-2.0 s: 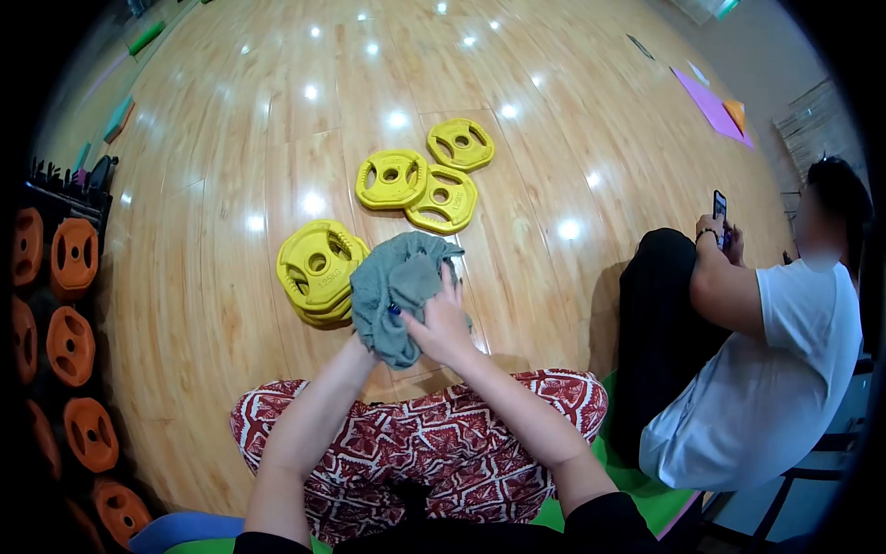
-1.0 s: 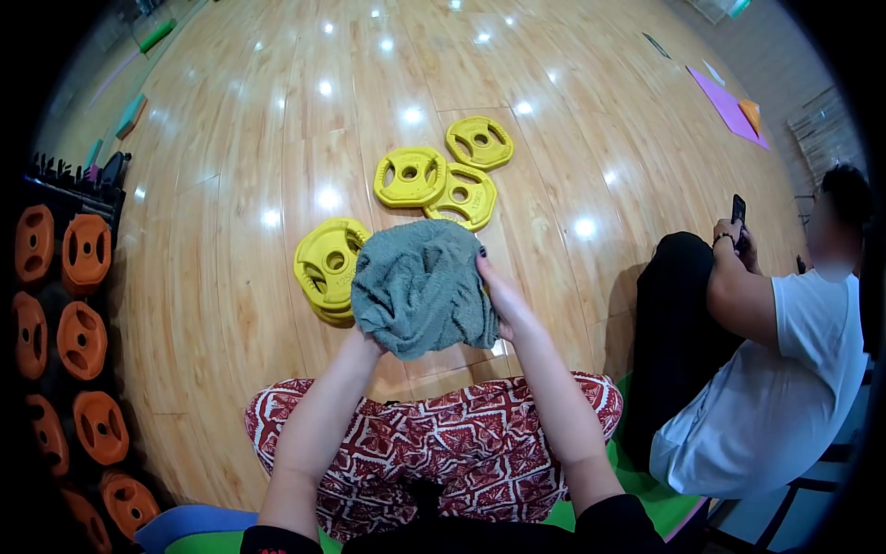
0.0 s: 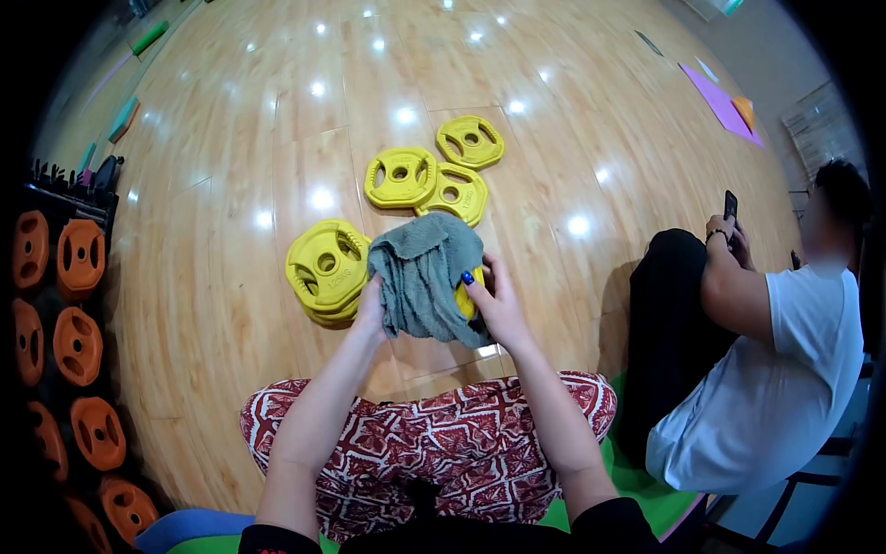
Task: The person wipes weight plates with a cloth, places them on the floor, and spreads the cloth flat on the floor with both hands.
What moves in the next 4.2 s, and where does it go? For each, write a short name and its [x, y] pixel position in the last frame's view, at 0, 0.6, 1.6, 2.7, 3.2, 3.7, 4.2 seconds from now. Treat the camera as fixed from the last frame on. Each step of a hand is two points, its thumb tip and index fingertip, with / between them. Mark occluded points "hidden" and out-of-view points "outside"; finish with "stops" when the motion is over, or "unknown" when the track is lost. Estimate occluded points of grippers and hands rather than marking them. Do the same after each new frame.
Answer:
grey-green cloth: [426, 277] [451, 273] [460, 272] [451, 270] [441, 258] [504, 256] [469, 277]
yellow weight plate: [432, 281] hidden [462, 277] [447, 286] [445, 299] [443, 296] [453, 304]
left hand: [383, 265]/[404, 264] [425, 299]/[425, 259] [415, 307]/[425, 292] [423, 298]/[426, 273] [416, 311]/[434, 278] [407, 313]/[426, 293] [431, 320]/[443, 301]
right hand: [461, 285]/[473, 250] [495, 259]/[493, 249] [505, 251]/[495, 253] [428, 304]/[433, 259] [468, 268]/[472, 239] [533, 242]/[519, 242] [473, 258]/[481, 245]

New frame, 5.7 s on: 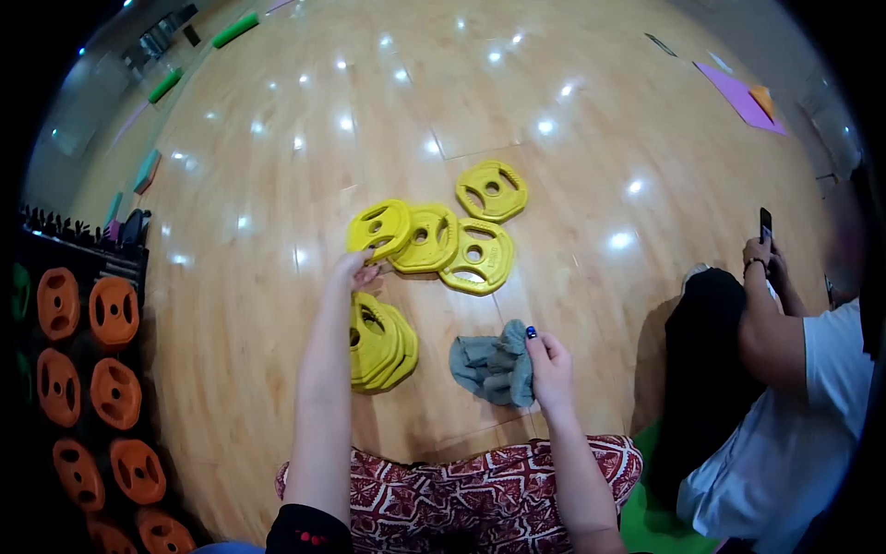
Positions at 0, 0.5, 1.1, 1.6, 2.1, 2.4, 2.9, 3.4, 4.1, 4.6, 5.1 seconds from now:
grey-green cloth: [496, 364] [496, 366] [500, 375] [484, 373] [533, 332] [544, 339] [487, 354] [500, 340] [489, 357] [493, 357] [487, 367]
yellow weight plate: [360, 337] [360, 337] [353, 337] [366, 342] [429, 377] [463, 372] [466, 382] [467, 377] [463, 376] [451, 396] [452, 410]
left hand: [370, 246]/[374, 254] [344, 269]/[331, 278] [339, 348]/[335, 358] [361, 345]/[358, 333] [435, 389]/[435, 367] [466, 406]/[470, 372] [473, 404]/[470, 376] [461, 401]/[454, 390] [468, 385]/[472, 366] [462, 401]/[450, 406] [452, 403]/[450, 406]
right hand: [530, 334]/[522, 341] [528, 337]/[519, 346] [546, 380]/[530, 378] [512, 379]/[494, 377] [594, 321]/[577, 311] [565, 351]/[570, 332] [463, 373]/[466, 364] [517, 327]/[500, 331] [477, 351]/[473, 347] [478, 372]/[470, 354] [628, 509]/[633, 502]

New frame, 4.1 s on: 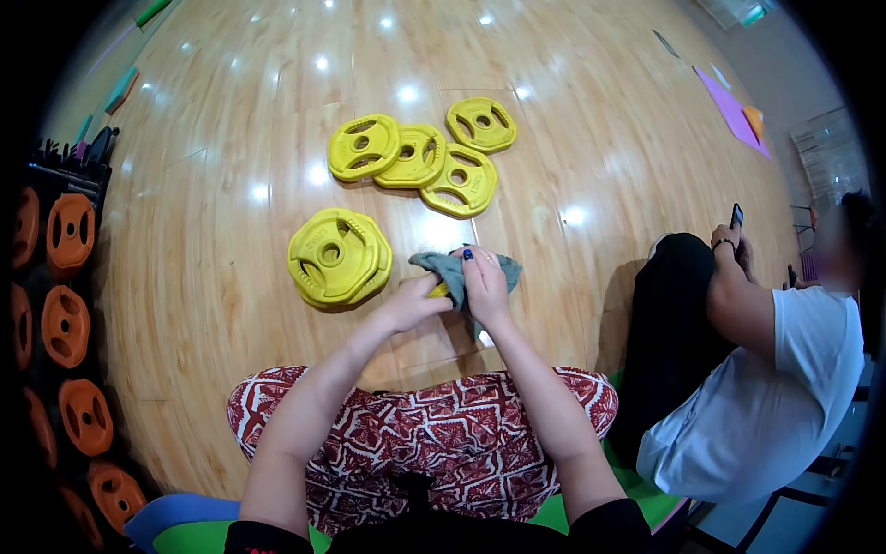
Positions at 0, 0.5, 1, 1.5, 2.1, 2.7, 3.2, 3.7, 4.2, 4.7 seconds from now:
yellow weight plate: [443, 289] [431, 306] [424, 323] [418, 320] [411, 316] [421, 313] [429, 304] [427, 303] [414, 311] [424, 304]
left hand: [449, 298]/[452, 281] [445, 311]/[427, 321] [428, 319]/[423, 326] [421, 315]/[418, 322] [411, 303]/[410, 322] [420, 309]/[418, 324] [412, 301]/[414, 312] [407, 302]/[407, 305] [405, 295]/[411, 311] [405, 304]/[407, 312]
right hand: [464, 261]/[458, 258] [461, 285]/[452, 267] [605, 447]/[611, 439] [544, 463]/[573, 447] [552, 467]/[572, 449] [587, 390]/[593, 369] [442, 289]/[443, 284] [462, 304]/[450, 290] [428, 281]/[429, 285] [442, 254]/[449, 259]

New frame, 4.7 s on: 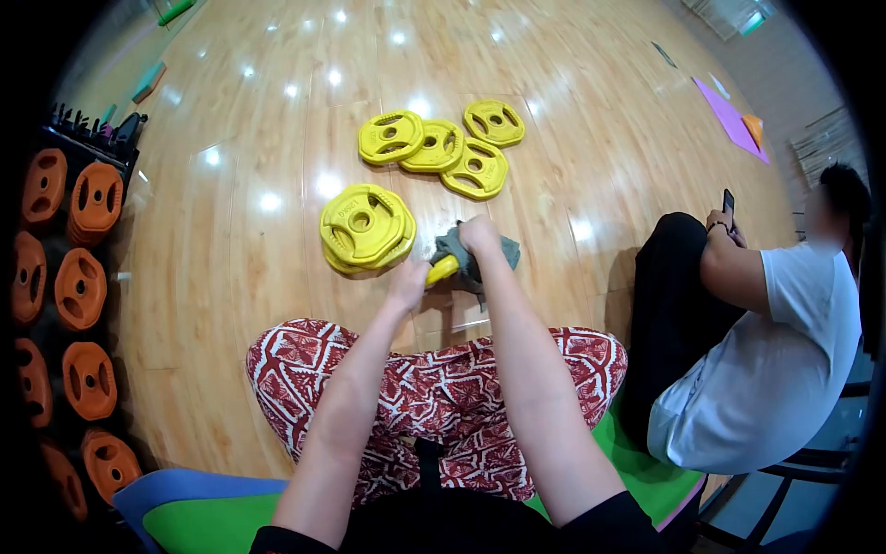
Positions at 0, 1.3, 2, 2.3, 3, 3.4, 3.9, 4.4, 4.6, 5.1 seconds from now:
grey-green cloth: [473, 256] [470, 266] [465, 278] [467, 274] [476, 275] [469, 281] [470, 279] [453, 268] [467, 268] [475, 274]
right hand: [461, 225]/[467, 232] [453, 245]/[448, 229] [467, 223]/[481, 209] [453, 222]/[456, 214] [472, 232]/[464, 232] [487, 211]/[483, 206] [481, 220]/[462, 220] [468, 220]/[466, 197] [452, 231]/[445, 238] [465, 237]/[453, 241]

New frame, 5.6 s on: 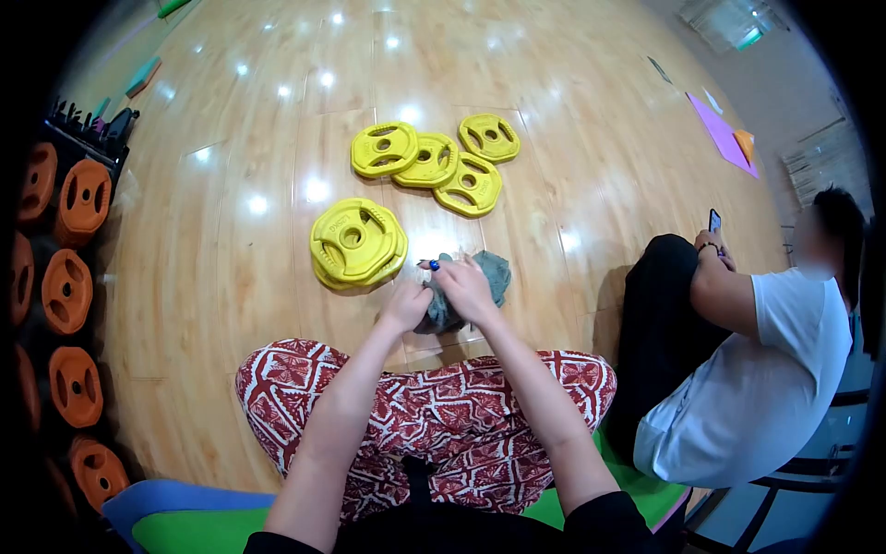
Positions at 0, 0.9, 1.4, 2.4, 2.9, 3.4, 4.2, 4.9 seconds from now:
grey-green cloth: [468, 288] [463, 287] [477, 280] [465, 292] [470, 273] [477, 284] [496, 266] [515, 249]
yellow weight plate: hidden hidden hidden [435, 297] [437, 283] [440, 270] [446, 284] [433, 277]
left hand: [432, 289]/[423, 300] [425, 296]/[420, 298] [432, 287]/[424, 296] [426, 289]/[424, 302] [413, 270]/[417, 287] [412, 271]/[413, 268] [414, 266]/[407, 264] [419, 275]/[420, 276]
right hand: [433, 271]/[427, 267] [446, 262]/[435, 261] [430, 277]/[423, 260] [456, 265]/[450, 245] [421, 283]/[425, 251] [457, 272]/[439, 268] [479, 267]/[470, 263] [569, 212]/[559, 206]

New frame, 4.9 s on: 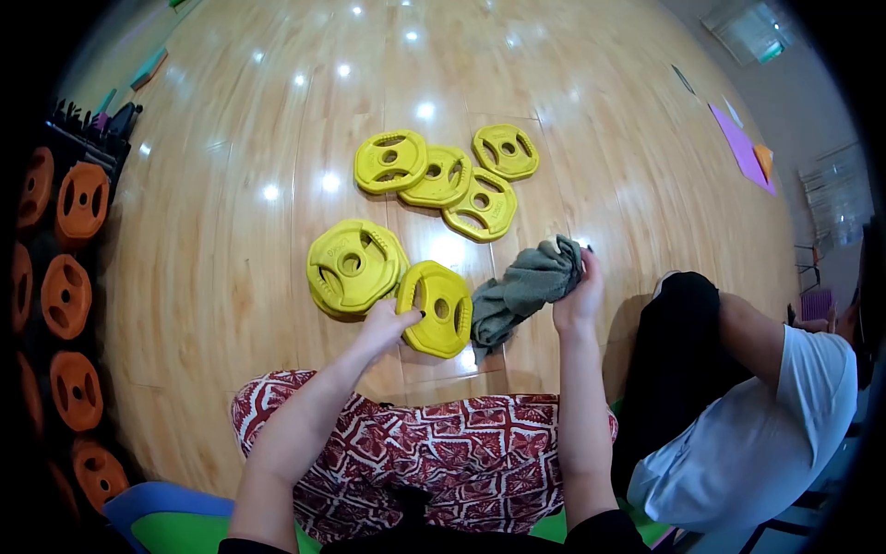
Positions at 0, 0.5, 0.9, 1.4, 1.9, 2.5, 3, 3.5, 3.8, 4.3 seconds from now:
grey-green cloth: [526, 288] [443, 306] [442, 308] [454, 318] [455, 315] [477, 304] [460, 309] stops
yellow weight plate: [438, 309] [436, 314] [435, 315] [458, 323] [459, 320] [458, 324] [458, 324] hidden hidden hidden
left hand: [421, 312]/[422, 310] [424, 325]/[426, 304] [422, 333]/[421, 313] [433, 335]/[426, 345] [423, 324]/[416, 333] [444, 288]/[443, 280] [427, 281]/[409, 227] [432, 337]/[414, 312] [434, 332]/[414, 322] [452, 327]/[455, 303]
right hand: [588, 254]/[579, 245] [470, 313]/[472, 285] [467, 332]/[474, 317] [477, 345]/[487, 333] [465, 348]/[467, 323] [521, 294]/[521, 304] [554, 291]/[544, 296] [502, 317]/[515, 299] [491, 320]/[504, 305] [461, 315]/[478, 288]

